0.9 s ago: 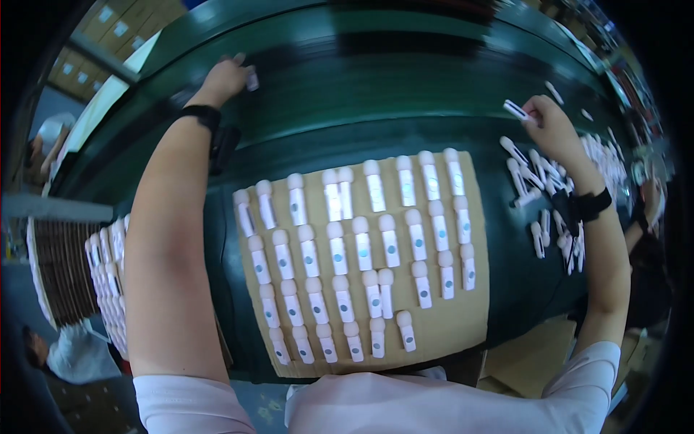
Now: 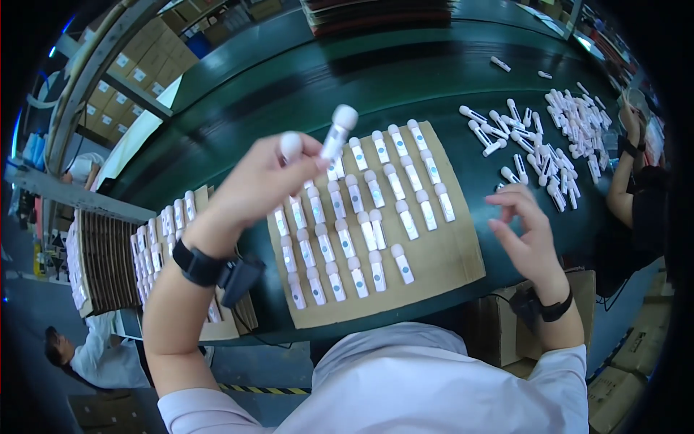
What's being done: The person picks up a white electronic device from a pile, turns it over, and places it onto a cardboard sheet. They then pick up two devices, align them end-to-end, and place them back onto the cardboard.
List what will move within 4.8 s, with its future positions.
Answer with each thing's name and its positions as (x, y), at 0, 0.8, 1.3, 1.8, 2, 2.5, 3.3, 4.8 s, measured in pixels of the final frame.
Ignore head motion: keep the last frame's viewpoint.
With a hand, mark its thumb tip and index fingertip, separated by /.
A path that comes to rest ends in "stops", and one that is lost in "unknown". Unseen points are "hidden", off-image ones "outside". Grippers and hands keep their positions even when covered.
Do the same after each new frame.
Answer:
white wand device with rounded head: (337, 135) (434, 287) (381, 313) (364, 318) (362, 316) (365, 308) (373, 302) (409, 254)
white wand device with rounded head: (290, 150) (330, 342) (335, 333) (314, 339) (312, 337) (317, 332) (330, 318) (367, 304)
left hand: (326, 162)/(322, 160) (363, 323)/(363, 302) (370, 327)/(362, 302) (347, 321)/(342, 301) (345, 321)/(341, 300) (354, 314)/(346, 293) (361, 310)/(351, 293) (365, 313)/(361, 293)
right hand: (492, 227)/(491, 198) (434, 297)/(432, 280) (381, 315)/(374, 301) (368, 319)/(359, 301) (366, 316)/(356, 299) (368, 310)/(363, 293) (375, 305)/(371, 282) (397, 305)/(395, 284)

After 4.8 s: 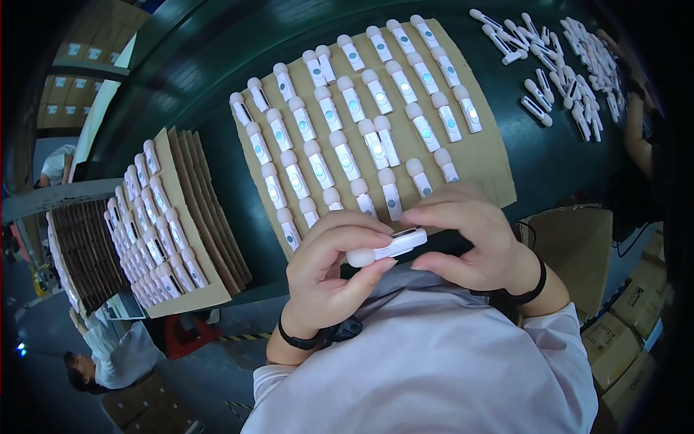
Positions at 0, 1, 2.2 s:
white wand device with rounded head: (388, 247) (388, 250) (468, 179)
left hand: (386, 260)/(380, 235) (375, 261)/(375, 237) (278, 239)/(269, 225)
right hand: (425, 246)/(424, 219) (407, 250)/(398, 228) (479, 207)/(476, 198)

